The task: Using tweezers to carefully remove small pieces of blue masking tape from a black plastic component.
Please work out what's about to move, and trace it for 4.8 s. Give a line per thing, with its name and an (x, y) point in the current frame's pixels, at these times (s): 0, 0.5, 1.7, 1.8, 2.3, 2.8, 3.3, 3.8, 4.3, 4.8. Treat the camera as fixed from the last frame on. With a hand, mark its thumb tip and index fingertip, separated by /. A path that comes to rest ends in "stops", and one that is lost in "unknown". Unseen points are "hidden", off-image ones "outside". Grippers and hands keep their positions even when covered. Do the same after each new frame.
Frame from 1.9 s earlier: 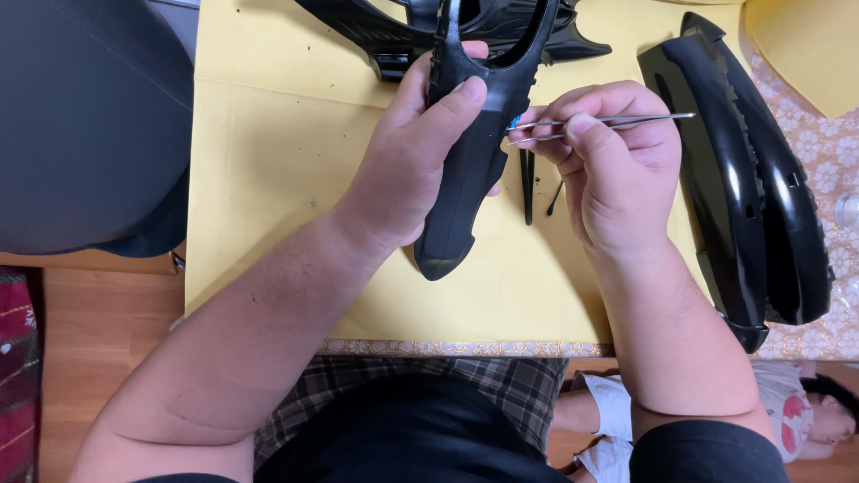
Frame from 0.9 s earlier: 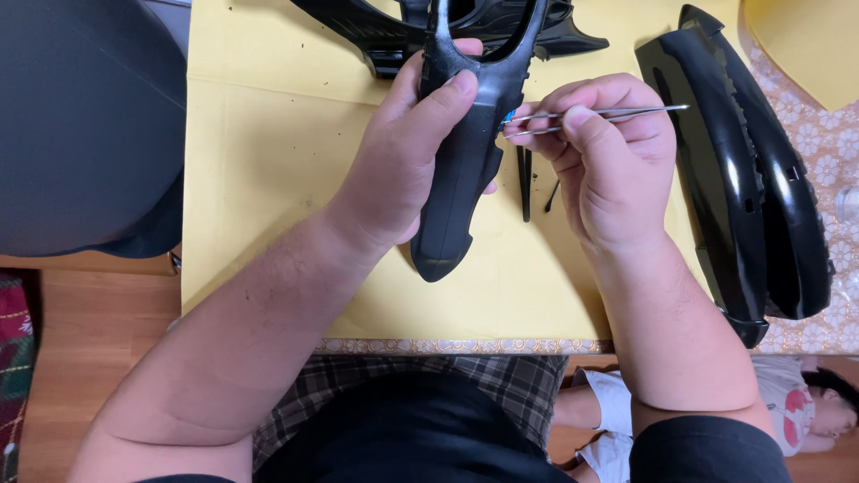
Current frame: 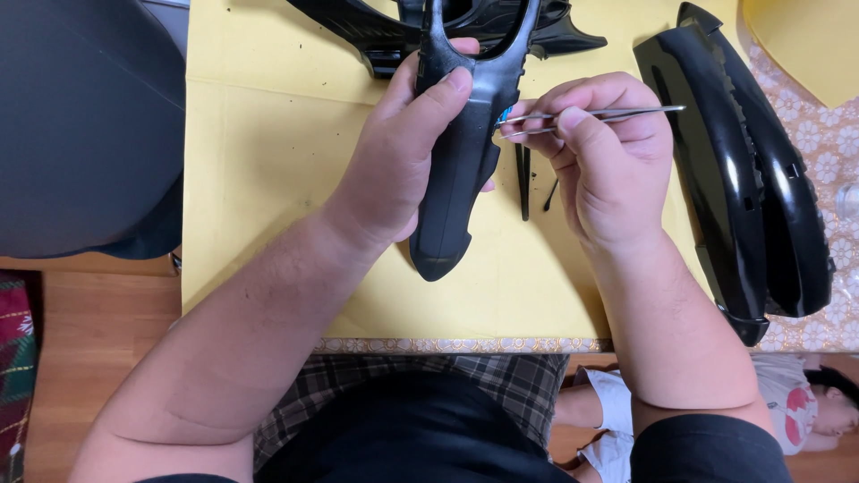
left hand: (464, 74)/(477, 50) (465, 71)/(482, 53) (468, 75)/(484, 58) (470, 73)/(484, 59) (481, 86)/(499, 75) (481, 85)/(502, 84) stops
right hand: (564, 110)/(557, 109) (564, 107)/(559, 106) (565, 109)/(558, 108) (559, 115)/(555, 115) (566, 124)/(565, 120) (560, 134)/(556, 135) (561, 123)/(559, 122) stops

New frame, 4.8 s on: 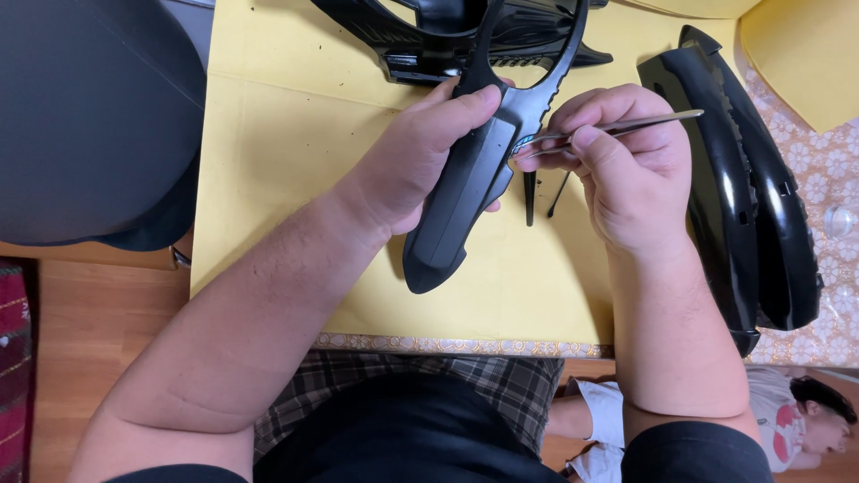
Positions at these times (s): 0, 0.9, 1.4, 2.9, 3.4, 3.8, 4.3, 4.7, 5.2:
silver metal tweezers: (608, 129) (619, 138) (610, 153) (604, 150) (607, 142) (608, 142) (605, 144) (606, 146) (602, 140)
right hand: (577, 132)/(572, 129) (581, 136)/(580, 137) (571, 143)/(565, 143) (563, 143)/(560, 145) (571, 135)/(569, 134) (574, 137)/(569, 139) (568, 138)/(565, 137) (568, 137)/(567, 135) (564, 140)/(558, 138)

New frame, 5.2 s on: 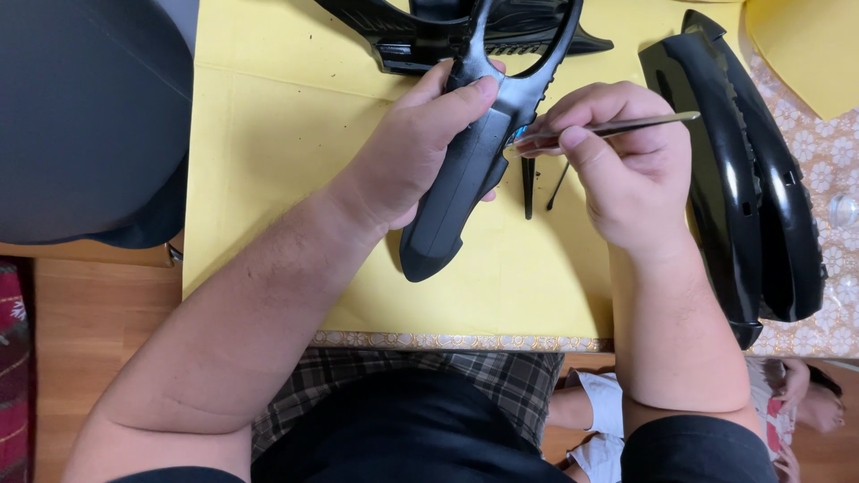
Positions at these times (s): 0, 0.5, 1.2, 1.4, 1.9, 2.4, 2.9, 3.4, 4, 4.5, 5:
silver metal tweezers: (604, 129) (610, 116) (602, 117) (604, 114) (605, 114) (605, 113) (620, 120) (621, 120) (613, 119) (607, 121) (604, 121)
left hand: (496, 81)/(509, 81) (488, 75)/(503, 74) (488, 77)/(501, 75) (487, 74)/(502, 72) (488, 76)/(504, 70) (488, 77)/(503, 70) (492, 86)/(509, 51) (489, 85)/(505, 47) (487, 78)/(503, 48) stops
right hand: (565, 129)/(558, 128) (583, 113)/(576, 110) (571, 116)/(565, 117) (576, 109)/(568, 111) (577, 110)/(568, 112) (576, 111)/(568, 115) (594, 114)/(586, 115) (598, 112)/(588, 112) (591, 109)/(581, 112) (583, 113)/(576, 117) (580, 115)/(572, 114)

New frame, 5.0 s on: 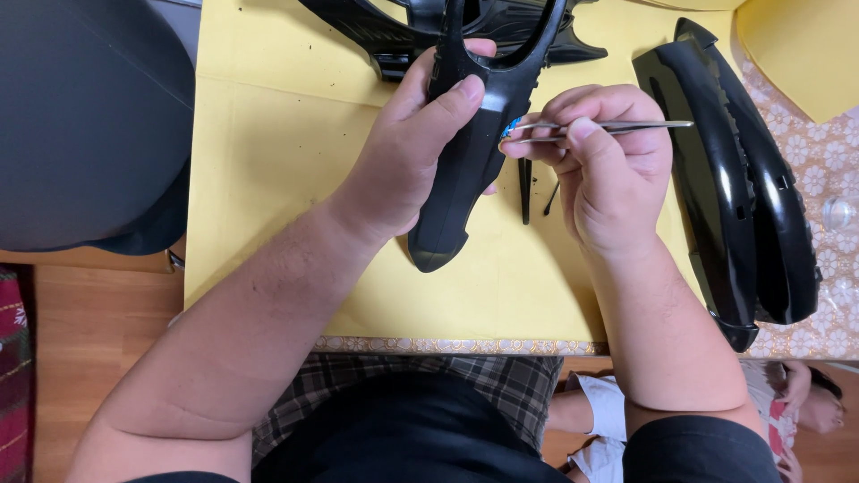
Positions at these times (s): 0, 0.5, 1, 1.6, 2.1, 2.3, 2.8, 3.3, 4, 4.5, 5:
silver metal tweezers: (597, 127) (599, 126) (599, 122) (595, 124) (594, 121) (593, 121) (591, 128) (588, 126) (593, 127) (623, 121) (609, 133)
left hand: (477, 85)/(491, 56) (478, 84)/(491, 50) (477, 82)/(489, 50) (476, 82)/(487, 52) (472, 80)/(486, 50) (474, 83)/(487, 50) (477, 84)/(487, 49) (478, 83)/(488, 49) (472, 79)/(490, 55) (471, 72)/(496, 66) (494, 76)/(499, 61)
right hand: (574, 121)/(566, 121) (576, 118)/(570, 119) (582, 111)/(573, 109) (573, 118)/(567, 118) (581, 110)/(572, 108) (579, 109)/(571, 110) (565, 125)/(563, 124) (562, 123)/(556, 122) (567, 122)/(562, 122) (597, 115)/(587, 123) (598, 114)/(571, 112)

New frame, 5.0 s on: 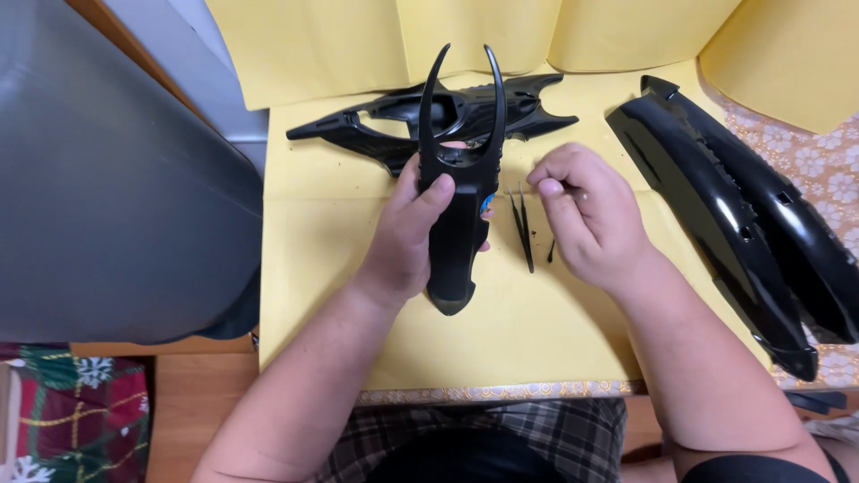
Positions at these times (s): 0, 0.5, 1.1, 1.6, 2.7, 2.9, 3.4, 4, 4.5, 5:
black forked plastic component: (459, 193) (471, 194) (468, 197) (443, 195) (451, 206) (460, 206) (469, 208) (452, 206) (447, 209) (456, 205)
silver metal tweezers: (564, 192) (542, 205) (540, 197) (537, 232) (522, 225) (522, 229) (540, 240) (571, 266) (610, 221) (551, 204)
left hand: (455, 171)/(464, 156) (470, 196)/(456, 151) (457, 187)/(461, 150) (415, 159)/(481, 167) (437, 172)/(464, 166) (459, 185)/(456, 149) (485, 219)/(452, 157) (451, 182)/(457, 171) (433, 181)/(468, 167) (457, 200)/(468, 170)
right hand: (549, 180)/(531, 181) (498, 218)/(498, 210) (497, 209)/(498, 211) (523, 239)/(518, 242) (491, 216)/(491, 221) (482, 228)/(489, 215) (515, 225)/(509, 228) (529, 250)/(535, 262) (638, 183)/(571, 207) (539, 209)/(538, 192)

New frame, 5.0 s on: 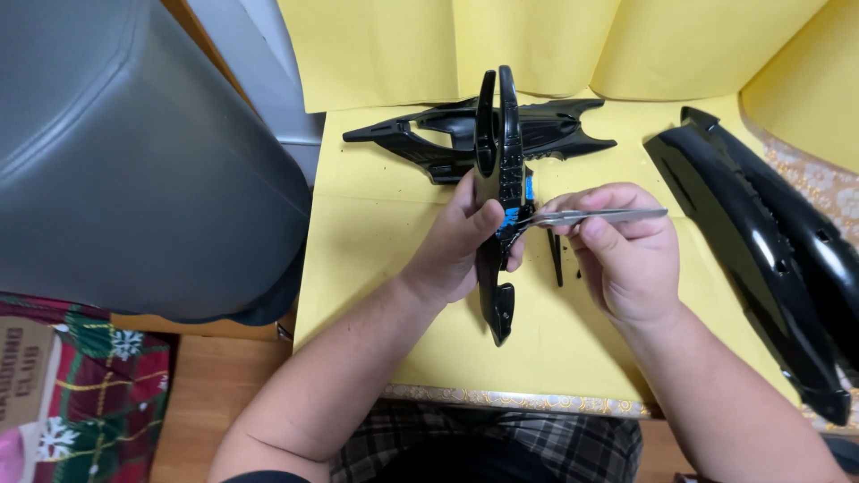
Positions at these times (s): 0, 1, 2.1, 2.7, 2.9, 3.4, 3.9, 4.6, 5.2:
black forked plastic component: (499, 209) (504, 209) (497, 202) (496, 202) (498, 199) (516, 206) (510, 203) (488, 209) (491, 215)
silver metal tweezers: (593, 216) (593, 211) (592, 187) (589, 189) (640, 192) (608, 229) (628, 248) (613, 213) (577, 238)
left hand: (504, 203)/(512, 178) (509, 195)/(513, 182) (506, 191)/(499, 149) (503, 190)/(501, 152) (508, 193)/(499, 149) (527, 223)/(500, 160) (512, 208)/(488, 156) (462, 178)/(514, 191) (474, 184)/(507, 190)
right hand: (582, 220)/(581, 203) (586, 217)/(587, 202) (599, 188)/(593, 183) (594, 189)/(586, 183) (651, 172)/(623, 185) (558, 217)/(563, 211) (584, 225)/(591, 251) (678, 174)/(601, 191) (562, 249)/(565, 234)

